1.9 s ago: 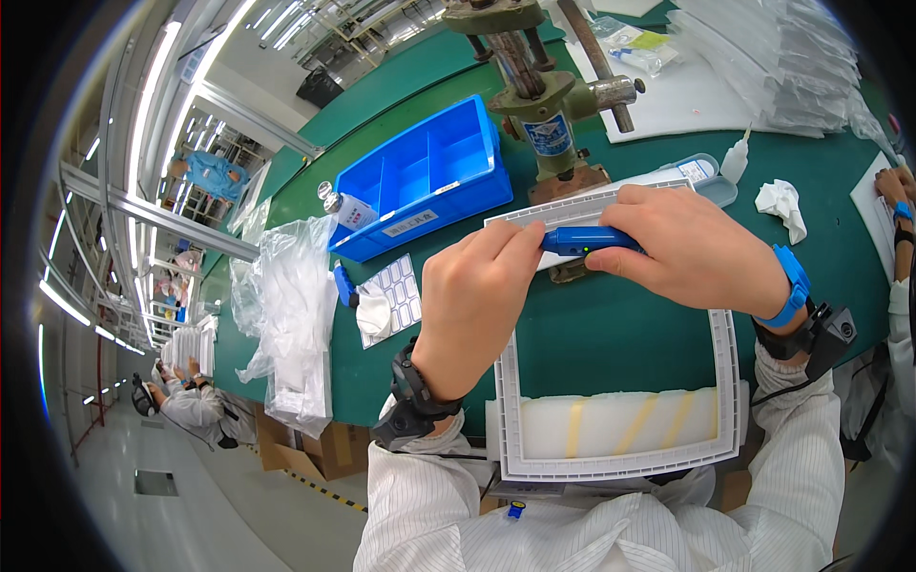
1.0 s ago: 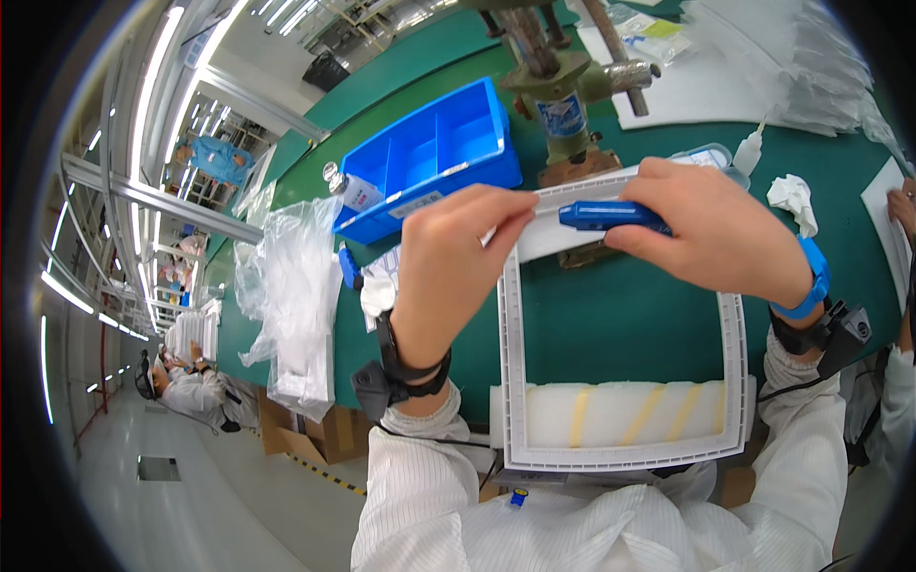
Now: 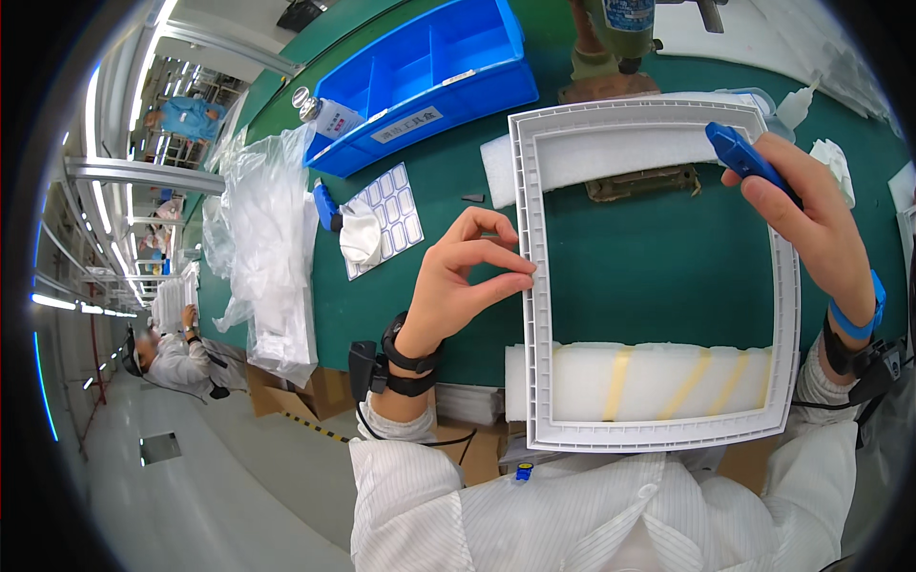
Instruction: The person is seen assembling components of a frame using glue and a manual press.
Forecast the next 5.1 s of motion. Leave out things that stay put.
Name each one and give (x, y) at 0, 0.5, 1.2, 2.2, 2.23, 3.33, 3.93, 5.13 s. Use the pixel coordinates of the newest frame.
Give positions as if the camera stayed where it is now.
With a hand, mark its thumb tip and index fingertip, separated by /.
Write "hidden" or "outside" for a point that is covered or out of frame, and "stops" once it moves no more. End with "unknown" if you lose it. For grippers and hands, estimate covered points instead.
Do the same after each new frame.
blue pen-shaped tester: (756, 167) (665, 248) (608, 264) (681, 226) (681, 224) (695, 198) (727, 206) (784, 140)
silver stack of small magnets: hidden hidden hidden hidden hidden hidden (695, 224) (702, 182)
left hand: (527, 288)/(528, 271) (523, 290)/(527, 261) (536, 270)/(557, 234) (543, 247)/(560, 238) (543, 248)/(560, 238) (661, 235)/(666, 212) (659, 237)/(656, 220) (598, 161)/(601, 146)
right hand: (746, 189)/(749, 192) (670, 271)/(687, 252) (605, 283)/(634, 266) (685, 253)/(685, 237) (685, 251)/(685, 236) (704, 224)/(699, 222) (709, 232)/(698, 209) (723, 193)/(717, 160)

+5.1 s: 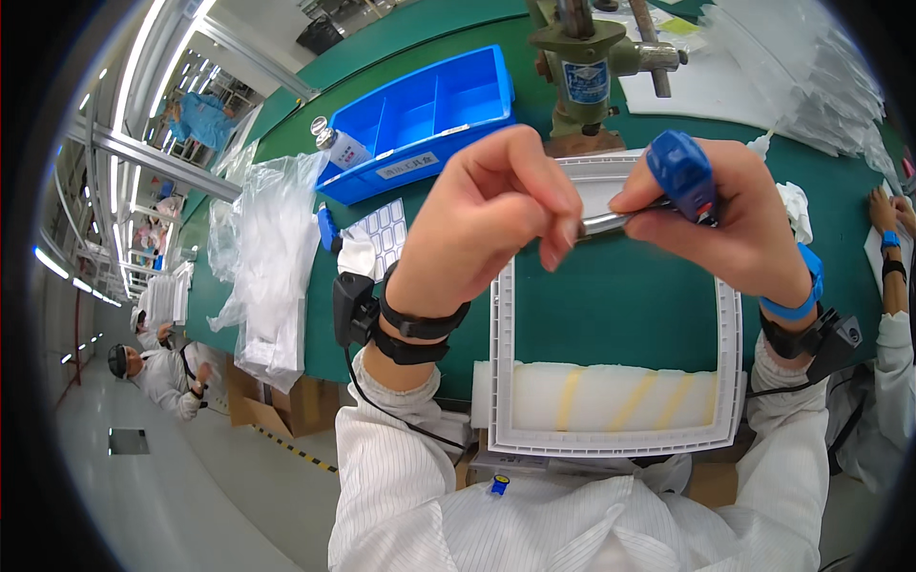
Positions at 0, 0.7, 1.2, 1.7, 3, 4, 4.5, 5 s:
blue pen-shaped tester: (690, 183) (615, 220) (608, 218) (765, 130) hidden hidden hidden hidden
silver stack of small magnets: (615, 220) (593, 239) (597, 249) (737, 143) hidden hidden hidden hidden
left hand: (537, 208)/(539, 198) (523, 176)/(529, 157) (520, 188)/(528, 164) (587, 229)/(593, 207) (707, 291)/(719, 282) (704, 284)/(700, 281) (711, 284)/(712, 293) (703, 275)/(700, 248)
right hand: (640, 229)/(631, 204) (602, 220)/(598, 249) (606, 222)/(593, 251) (786, 123)/(722, 164) unknown

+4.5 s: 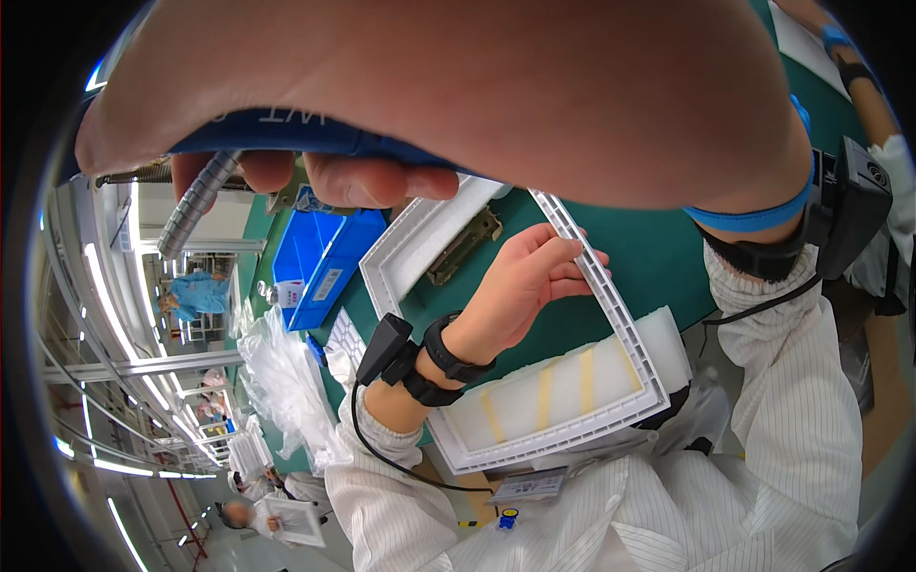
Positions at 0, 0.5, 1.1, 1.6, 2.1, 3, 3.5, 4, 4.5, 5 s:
blue pen-shaped tester: hidden hidden (565, 480) (568, 473) (582, 471) (597, 460) (602, 459) (611, 450) stops
left hand: (575, 239)/(592, 242) (512, 260)/(519, 224) (557, 483)/(556, 470) (576, 469)/(572, 461) (580, 468)/(570, 463) (564, 464)/(564, 454) (554, 481)/(554, 468) (542, 442)/(540, 439) (547, 444)/(545, 439) (549, 427)/(549, 431)

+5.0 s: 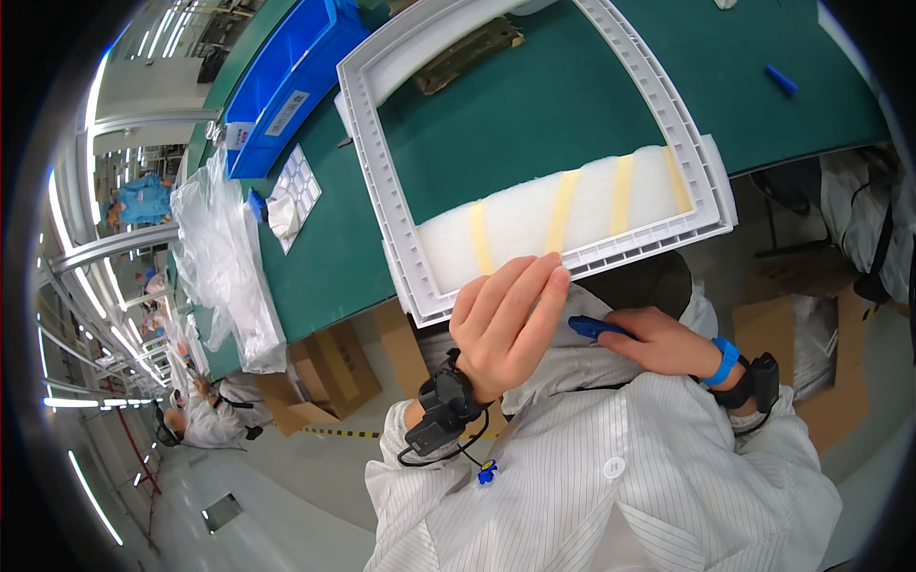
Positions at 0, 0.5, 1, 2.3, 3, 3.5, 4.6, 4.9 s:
blue pen-shaped tester: (605, 329) (604, 352) (603, 367) (518, 118) (505, 107) (505, 107) hidden hidden
white rectangular plastic frame: (530, 146) (530, 146) (530, 146) (530, 146) (541, 116) (529, 99) (509, 83) (509, 84)
left hand: (547, 280)/(558, 273) (510, 348)/(501, 339) (542, 305)/(576, 303) (595, 348)/(635, 351) (366, 110)/(359, 101) (379, 87)/(365, 72) (375, 86)/(374, 75) (377, 86)/(374, 74)
right hand: (603, 340)/(613, 342) (610, 327)/(571, 355) (616, 340)/(572, 370) (524, 135)/(533, 117) outside outside outside outside

